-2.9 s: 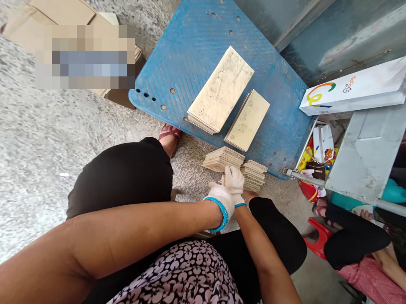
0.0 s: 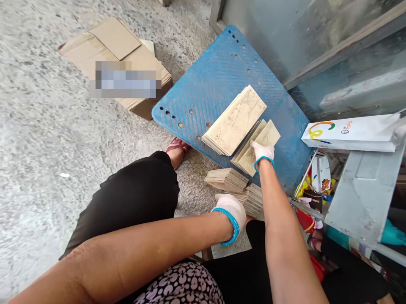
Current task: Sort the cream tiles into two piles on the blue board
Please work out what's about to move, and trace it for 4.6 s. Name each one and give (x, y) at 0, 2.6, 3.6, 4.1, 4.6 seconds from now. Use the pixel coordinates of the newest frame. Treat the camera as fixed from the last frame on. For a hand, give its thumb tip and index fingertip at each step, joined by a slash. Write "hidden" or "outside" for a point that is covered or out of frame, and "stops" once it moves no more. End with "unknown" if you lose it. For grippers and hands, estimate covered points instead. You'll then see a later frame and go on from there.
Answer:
cream rectangular tile: hidden hidden (240, 207) (261, 205) (263, 183)

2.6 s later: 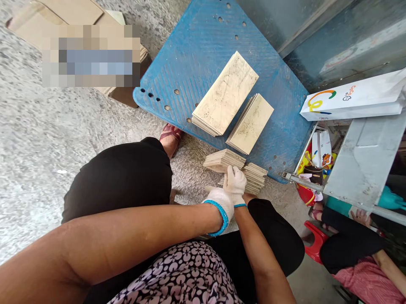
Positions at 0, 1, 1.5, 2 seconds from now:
cream rectangular tile: hidden (236, 184) (257, 180) (258, 159)

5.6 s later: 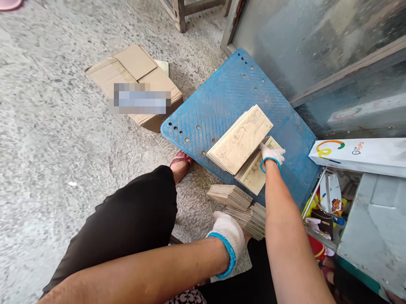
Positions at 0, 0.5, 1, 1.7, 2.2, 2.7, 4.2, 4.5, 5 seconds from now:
right hand: (259, 144)/(282, 152) (290, 183)/(287, 183) (297, 217)/(292, 211) (324, 230)/(315, 220) (325, 227)/(316, 216) (317, 221)/(310, 213) (308, 217)/(302, 209) (304, 215)/(299, 211) (303, 215)/(298, 212)

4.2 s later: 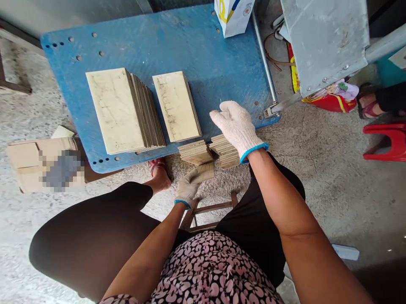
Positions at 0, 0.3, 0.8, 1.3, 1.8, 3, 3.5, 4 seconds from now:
cream rectangular tile: (202, 173) (201, 171) (200, 169) (203, 166) (189, 163) hidden (173, 98) (176, 99)
left hand: (200, 181)/(197, 170) (199, 178)/(196, 169) (198, 174)/(199, 167) (202, 175)/(204, 172) (181, 156)/(181, 156) unknown

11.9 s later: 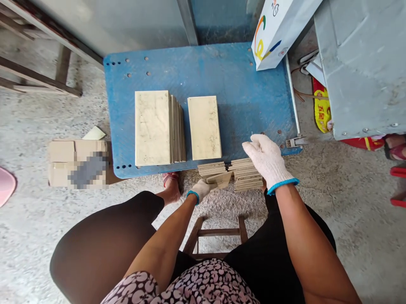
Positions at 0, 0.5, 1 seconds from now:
cream rectangular tile: (218, 180) (211, 195) (193, 158)
left hand: (214, 186)/(211, 182) (209, 194)/(210, 191) (188, 151)/(192, 148)
right hand: (244, 144)/(249, 139) (237, 149)/(242, 143) (191, 169)/(214, 138)

